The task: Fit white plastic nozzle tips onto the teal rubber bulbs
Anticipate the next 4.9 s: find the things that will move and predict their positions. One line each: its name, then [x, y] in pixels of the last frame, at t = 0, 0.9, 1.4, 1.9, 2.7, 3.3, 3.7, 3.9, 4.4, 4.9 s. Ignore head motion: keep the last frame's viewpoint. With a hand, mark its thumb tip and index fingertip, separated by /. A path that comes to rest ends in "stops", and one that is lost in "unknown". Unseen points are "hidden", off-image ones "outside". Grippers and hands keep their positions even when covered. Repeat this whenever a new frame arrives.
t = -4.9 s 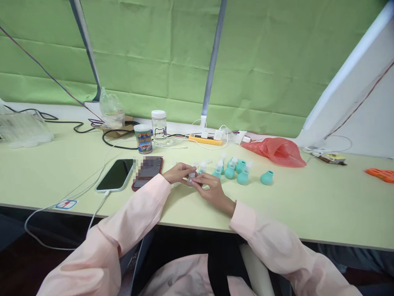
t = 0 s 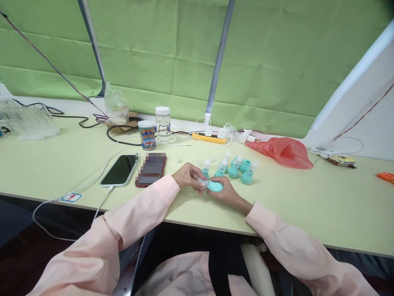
white plastic nozzle tip: hidden [175, 176] [175, 176] [175, 176] [182, 180] [192, 172] [200, 175] [198, 177] [198, 180] [201, 177]
left hand: [204, 191]/[206, 183] [209, 181]/[202, 185] [202, 172]/[198, 186] [203, 173]/[199, 188] [182, 185]/[183, 180] [194, 174]/[196, 172] [198, 176]/[199, 173] [196, 179]/[200, 173] [197, 183]/[199, 179] [200, 179]/[201, 177]
right hand: [209, 192]/[209, 192] [210, 193]/[210, 192] [209, 197]/[208, 194] [207, 194]/[207, 195] [207, 188]/[210, 191] [206, 189]/[210, 189] [206, 188]/[208, 187] [206, 189]/[207, 188] [207, 190]/[207, 185] [208, 186]/[207, 183]

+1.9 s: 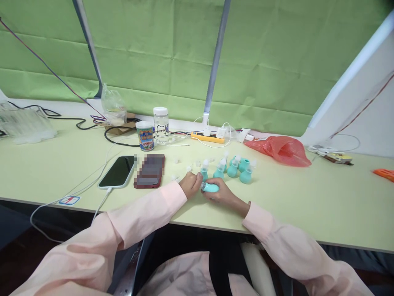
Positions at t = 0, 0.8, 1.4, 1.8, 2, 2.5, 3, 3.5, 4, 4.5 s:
teal rubber bulb: [211, 188] [213, 184] [213, 185] [214, 185] [214, 187] [213, 189] [212, 187] [213, 191] [219, 180] [213, 183]
clear plastic nozzle body: [203, 187] [204, 179] [204, 182] [204, 180] [203, 181] [203, 183] [205, 180] [204, 186] [218, 173] [217, 175]
white plastic nozzle tip: [174, 177] [181, 180] [190, 173] [198, 175] [197, 177] [197, 180] [200, 177] [199, 184] [217, 168] [220, 170]
left hand: [202, 173]/[198, 188] [181, 185]/[182, 180] [193, 175]/[195, 172] [197, 176]/[197, 174] [195, 179]/[199, 173] [195, 183]/[198, 180] [198, 179]/[200, 177] [198, 184]/[200, 184] [196, 167]/[197, 164] [183, 179]/[182, 173]
right hand: [206, 194]/[206, 195] [206, 188]/[209, 191] [205, 189]/[209, 189] [205, 188]/[207, 187] [205, 189]/[206, 188] [206, 190]/[206, 185] [207, 186]/[206, 183] [205, 191]/[205, 186] [215, 180]/[218, 177] [214, 179]/[219, 180]

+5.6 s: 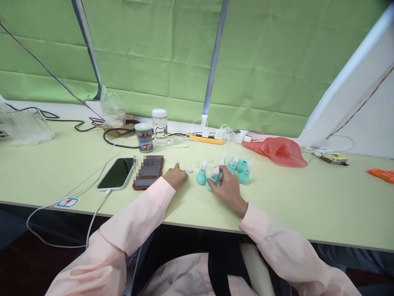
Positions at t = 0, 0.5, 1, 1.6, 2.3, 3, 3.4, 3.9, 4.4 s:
clear plastic nozzle body: hidden hidden hidden hidden hidden hidden [200, 187] [207, 193] [212, 193]
left hand: [188, 178]/[186, 181] [192, 186]/[195, 189] [197, 188]/[199, 186] [180, 172]/[182, 159] [182, 168]/[182, 164] [179, 165]/[184, 166] [200, 189]/[201, 185] [212, 198]/[216, 198] [213, 195]/[210, 187]
right hand: [211, 179]/[217, 170] [201, 192]/[200, 186] [201, 190]/[198, 187] [202, 192]/[201, 191] [203, 192]/[202, 192] [221, 197]/[221, 198] [219, 199]/[216, 196] [212, 197]/[209, 195] [221, 197]/[219, 196]

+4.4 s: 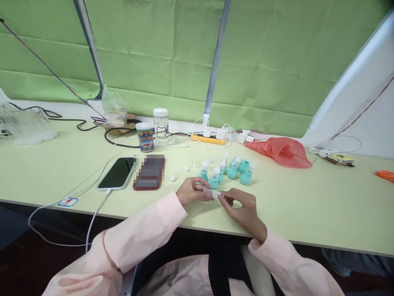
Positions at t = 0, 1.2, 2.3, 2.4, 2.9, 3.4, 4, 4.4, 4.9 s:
left hand: [214, 196]/[211, 188] [218, 199]/[221, 195] [221, 197]/[218, 194] [220, 196]/[218, 193] [219, 193]/[217, 193] [219, 194]/[215, 186] [189, 169]/[190, 163] [184, 179]/[185, 170] [216, 203]/[217, 197]
right hand: [222, 198]/[220, 197] [222, 198]/[219, 196] [221, 199]/[214, 193] [220, 201]/[214, 191] [221, 203]/[215, 190] [218, 201]/[216, 192] [217, 204]/[215, 196] [216, 205]/[214, 197] [217, 205]/[213, 194]

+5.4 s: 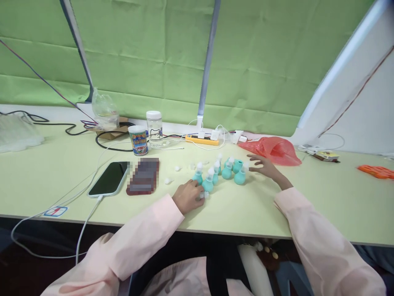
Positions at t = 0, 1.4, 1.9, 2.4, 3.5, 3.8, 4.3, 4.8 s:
teal rubber bulb: [238, 166] [224, 195] [219, 195] [219, 194] [219, 194] [220, 196] [220, 201] [222, 195]
white plastic nozzle tip: [167, 181] [167, 181] [167, 181] [167, 181] [196, 184] [198, 194] stops
left hand: [203, 197]/[203, 194] [209, 193]/[209, 197] [207, 193]/[206, 197] [210, 196]/[212, 192] [195, 185]/[194, 185] [199, 196]/[197, 191] [198, 193]/[199, 193] [199, 197]/[200, 193]
right hand: [250, 167]/[248, 156] [223, 201]/[220, 191] [214, 197]/[214, 191] [211, 201]/[211, 194] [212, 198]/[211, 192] [211, 202]/[211, 195] [212, 205]/[210, 195] [211, 201]/[211, 194]

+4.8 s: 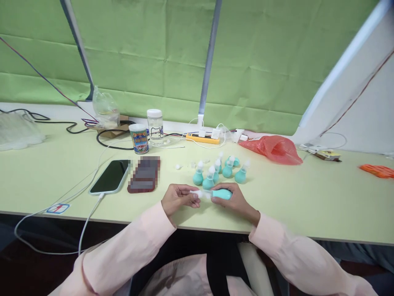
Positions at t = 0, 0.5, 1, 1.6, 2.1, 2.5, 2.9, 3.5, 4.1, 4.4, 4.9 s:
teal rubber bulb: [222, 194] [221, 197] [221, 198] [221, 198] [222, 196] [221, 195] [221, 197] [254, 159] [247, 165] [246, 166] [244, 164]
clear plastic nozzle body: [207, 195] [206, 194] [208, 200] [209, 203] [209, 201] [209, 199] [208, 198] [257, 149] [248, 159] stops
white plastic nozzle tip: [198, 194] [199, 191] [201, 199] [201, 203] [202, 201] [201, 196] [201, 195] [259, 143] [249, 153] stops
left hand: [199, 196]/[200, 192] [199, 192]/[198, 193] [201, 203]/[199, 203] [204, 207]/[198, 211] [204, 205]/[201, 204] [205, 201]/[198, 200] [204, 201]/[201, 197] [180, 167]/[181, 164] [184, 167]/[186, 164] [191, 164]/[190, 161] [208, 165]/[204, 158]
right hand: [212, 200]/[211, 193] [211, 201]/[212, 192] [212, 207]/[212, 200] [213, 209]/[213, 202] [214, 206]/[213, 201] [213, 203]/[212, 200] [212, 206]/[210, 199] [257, 154]/[253, 155] [246, 166]/[247, 161] [245, 166]/[246, 162] [243, 167]/[244, 164]

